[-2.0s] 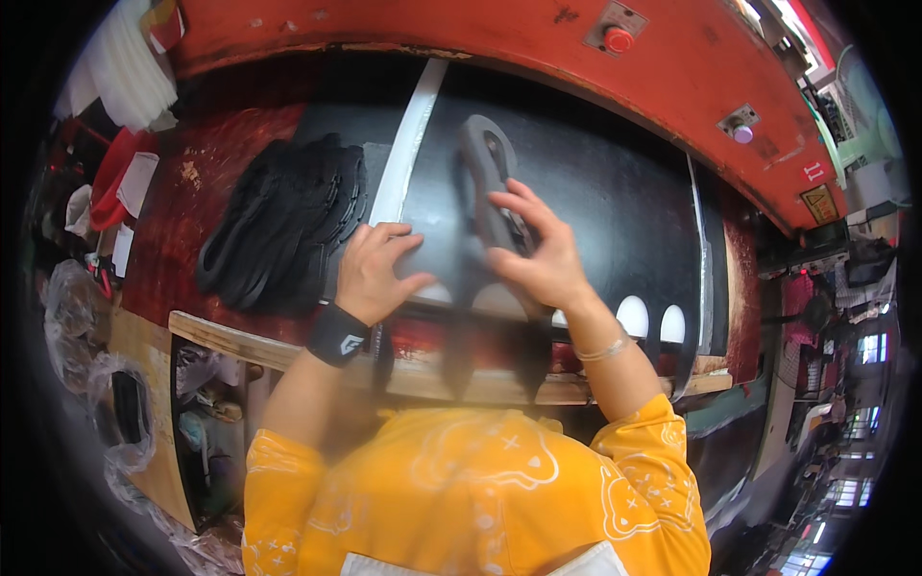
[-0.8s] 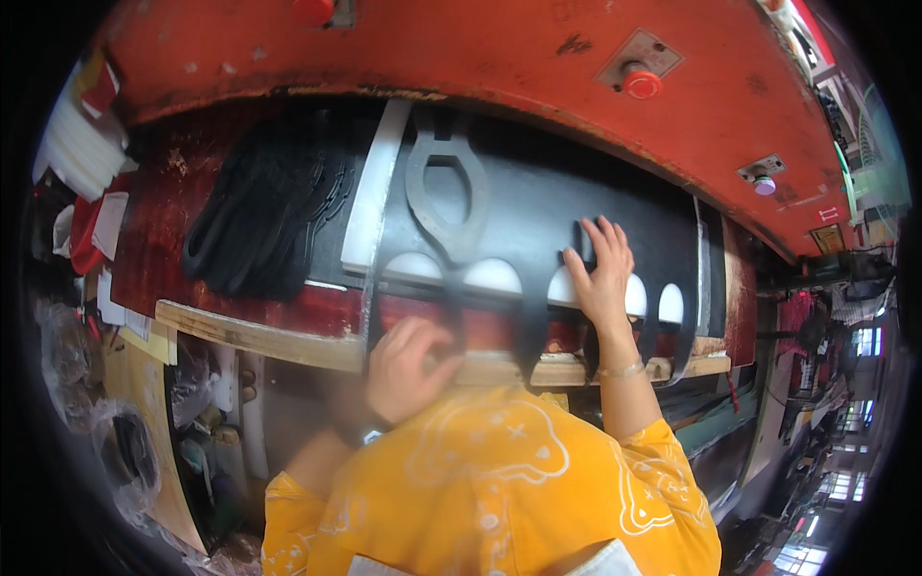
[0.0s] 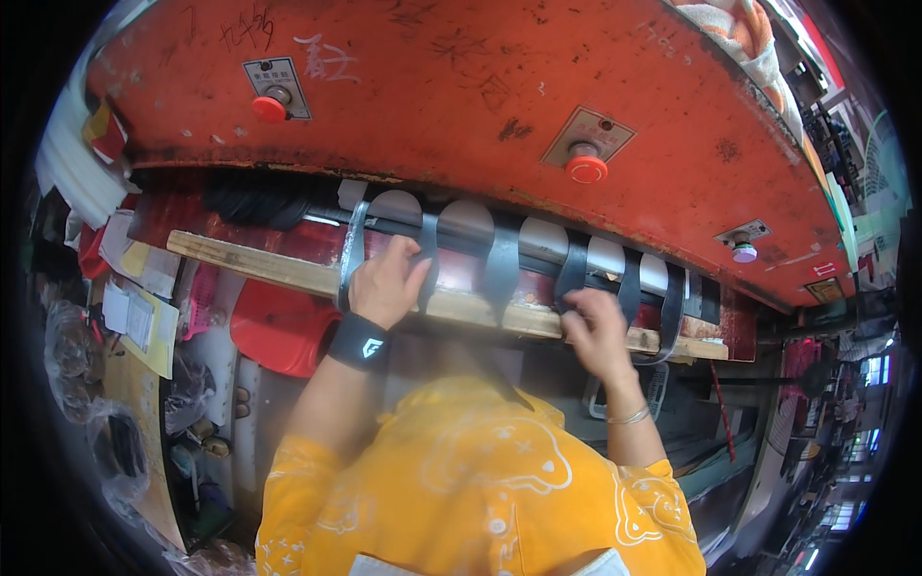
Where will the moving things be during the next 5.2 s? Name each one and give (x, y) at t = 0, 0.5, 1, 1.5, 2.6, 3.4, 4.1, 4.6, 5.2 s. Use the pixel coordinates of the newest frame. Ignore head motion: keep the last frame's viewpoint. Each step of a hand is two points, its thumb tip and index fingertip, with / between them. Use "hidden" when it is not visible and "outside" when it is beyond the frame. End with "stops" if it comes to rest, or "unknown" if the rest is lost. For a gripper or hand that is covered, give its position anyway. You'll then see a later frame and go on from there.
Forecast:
grey sole-shaped cutting die: (396, 238) (392, 237) (388, 237) (461, 280) hidden (476, 227) (535, 277) (543, 249) (543, 249)
red sliding press table with wooden edge: (468, 285) (466, 283) (450, 377) (434, 431) (457, 299) (439, 347) (430, 433) (453, 367) (478, 299)
left hand: (426, 259)/(412, 249) (422, 267)/(410, 256) (406, 377)/(392, 368) (400, 452)/(389, 440) (412, 272)/(401, 271) (395, 335)/(383, 334) (388, 437)/(376, 432) (388, 350)/(375, 352) (393, 256)/(382, 257)
right hand: (574, 315)/(576, 294) (543, 340)/(548, 314) (381, 291)/(399, 219) (454, 354)/(455, 297) (562, 324)/(571, 295) (537, 327)/(549, 286) (519, 351)/(524, 300) (755, 220)/(784, 236) (560, 345)/(568, 325)

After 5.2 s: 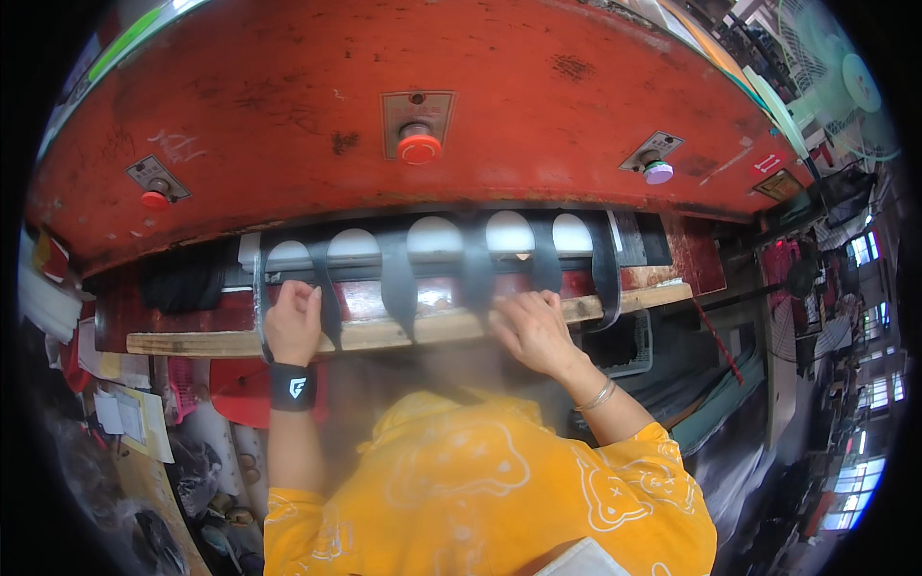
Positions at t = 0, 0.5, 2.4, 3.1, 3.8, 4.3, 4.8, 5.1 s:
grey sole-shaped cutting die: (450, 240) (450, 240) (450, 240) (450, 240) (571, 260) (578, 236) stops
red sliding press table with wooden edge: (418, 305) (420, 316) (434, 308) (438, 351) (451, 434) (443, 368) (465, 307) (478, 295)
left hand: (315, 291)/(307, 295) (315, 306)/(307, 311) (304, 294)/(299, 282) (311, 343)/(309, 333) (331, 442)/(325, 432) (312, 360)/(309, 353) (294, 277)/(294, 276) (293, 274)/(292, 275)
right hand: (498, 328)/(499, 306) (501, 345)/(498, 326) (527, 324)/(525, 300) (532, 339)/(534, 330) (569, 312)/(574, 268) (649, 147)/(702, 144) (546, 283)/(549, 283) (533, 302)/(542, 302)

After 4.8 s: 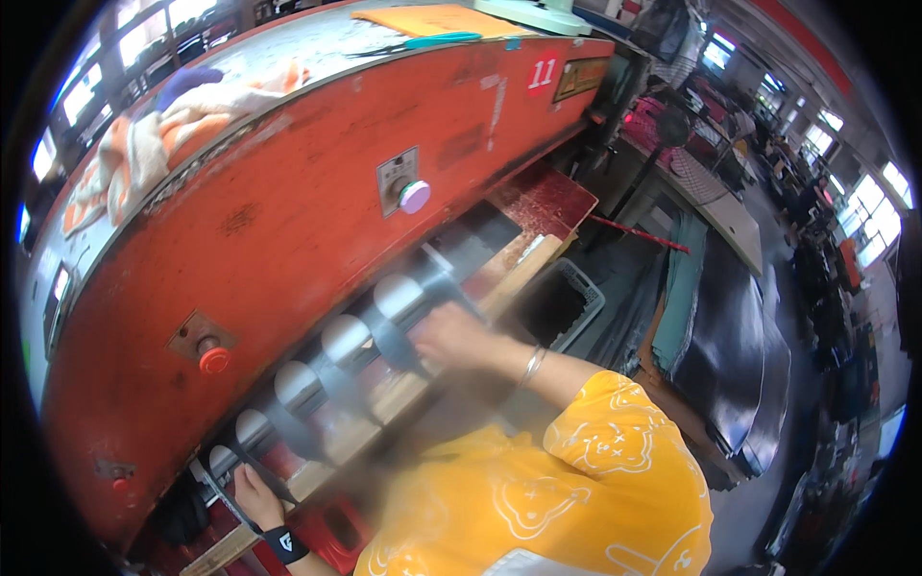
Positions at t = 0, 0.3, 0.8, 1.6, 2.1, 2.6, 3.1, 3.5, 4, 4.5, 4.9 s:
grey sole-shaped cutting die: (410, 287) (410, 287) (410, 287) (562, 299) (570, 306) stops
black leather sheet: (324, 353) (324, 353) (324, 353) (324, 353) (414, 408) (409, 429) (417, 427) (405, 430) (400, 424) (396, 418) (391, 417)
red sliding press table with wooden edge: (375, 403) (366, 386) (394, 416) (468, 498) stops
bunch of black sole-shaped cutouts: hidden hidden hidden hidden hidden (516, 410) (319, 386) (473, 453) (282, 387) (369, 535) (412, 510)
left hand: (247, 466)/(248, 463) (245, 464)/(247, 464) (294, 506)/(290, 503) outside (276, 575)/(264, 565) (547, 454)/(544, 408) (284, 423)/(277, 378) (525, 492)/(519, 451) (197, 390)/(198, 361) (313, 535)/(307, 519) (419, 528)/(417, 504)
right hand: (416, 341)/(421, 337) (416, 365)/(428, 356) (440, 350)/(444, 330) (556, 327)/(557, 295) (585, 420)/(591, 418) (557, 391)/(555, 405) (580, 408)/(574, 403) (541, 445)/(547, 454) (532, 476)/(534, 465) (497, 503)/(491, 494) (498, 503)/(485, 495)

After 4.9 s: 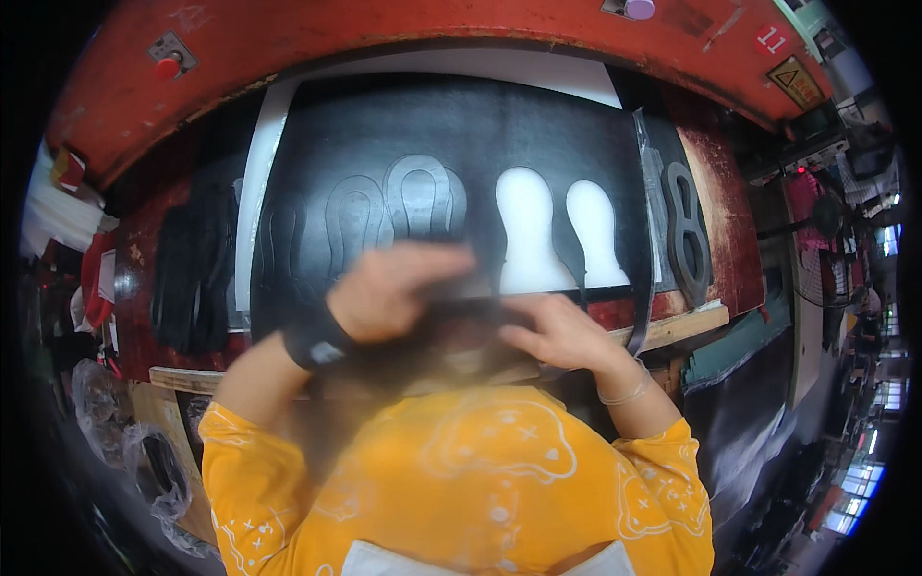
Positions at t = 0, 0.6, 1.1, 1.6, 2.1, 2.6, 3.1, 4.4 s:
black leather sheet: (454, 209) (443, 204) (442, 202) (446, 183) stops
bunch of black sole-shaped cutouts: (429, 245) (351, 278) (151, 164) (215, 226) (318, 153) (461, 217) (472, 256) (459, 169)
left hand: (414, 275)/(442, 238) (354, 351)/(380, 316) (139, 213)/(138, 179) (202, 252)/(196, 219) (240, 142)/(239, 80) (390, 215)/(397, 172) (423, 236)/(441, 225) (399, 180)/(419, 184)
right hand: (504, 327)/(497, 313) (408, 331)/(411, 346) (362, 356)/(375, 348) (315, 344)/(320, 346) (470, 243)/(495, 155) (528, 244)/(530, 194) (530, 263)/(509, 238) (464, 234)/(466, 207)

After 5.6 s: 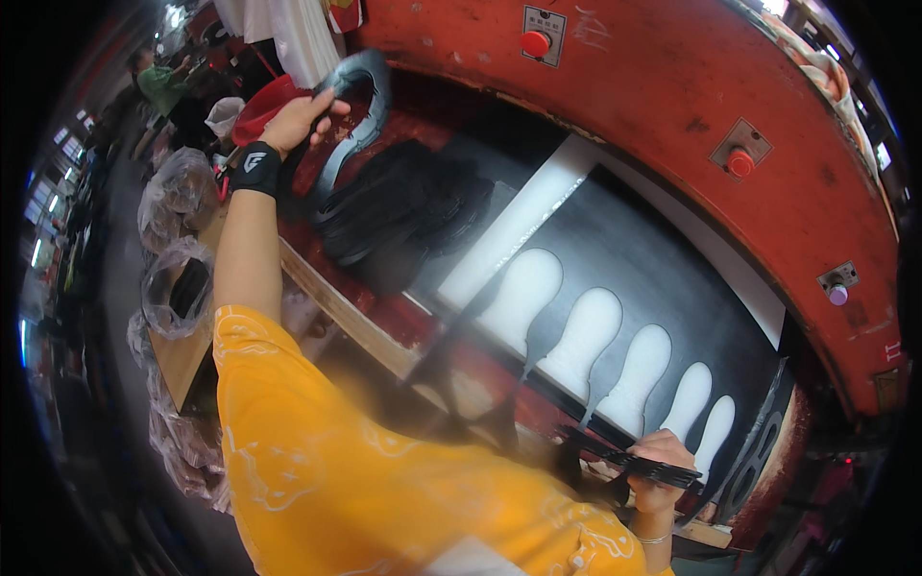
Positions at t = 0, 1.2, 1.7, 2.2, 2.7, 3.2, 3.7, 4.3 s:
grey sole-shaped cutting die: (755, 461) (755, 461) (755, 461) (763, 443) (595, 278) (576, 274) (584, 271) (596, 249)
black leather sheet: (619, 302) (642, 304) (613, 338) stops
left hand: (333, 94)/(344, 115) (503, 202)/(509, 177) (456, 275)/(470, 244) (477, 307)/(502, 281) (488, 309)/(509, 276) (502, 291)/(523, 237) (532, 240)/(562, 186) (537, 219)/(562, 167)
right hand: (620, 475)/(633, 451) (731, 545)/(735, 547) (690, 506)/(707, 487) (740, 465)/(766, 443) (595, 351)/(604, 300) (589, 349)/(609, 291) (618, 372)/(639, 342) (634, 343)/(654, 305)

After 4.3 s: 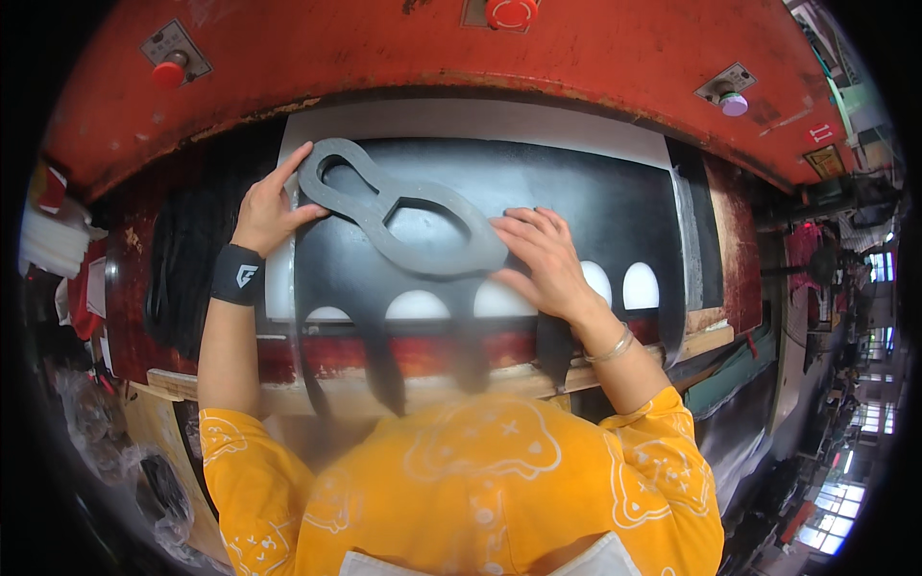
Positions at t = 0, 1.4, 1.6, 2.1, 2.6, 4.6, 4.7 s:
grey sole-shaped cutting die: (395, 207) hidden (437, 120) (376, 203) (506, 212) (575, 109) (575, 109)
red sliding press table with wooden edge: (447, 360) (480, 199) (476, 230) (478, 367) (478, 367) (478, 367) (496, 233)
left hand: (318, 219)/(306, 147) (436, 207)/(423, 216) (440, 242)/(426, 250) (404, 254)/(310, 201) (408, 274)/(332, 222) (433, 221)/(418, 175) (463, 267)/(462, 235)
right hand: (500, 276)/(496, 228) (571, 239)/(575, 213) (580, 246)/(583, 233) (418, 259)/(385, 188) (547, 265)/(518, 214) (696, 152)/(725, 142) (709, 102)/(753, 108)

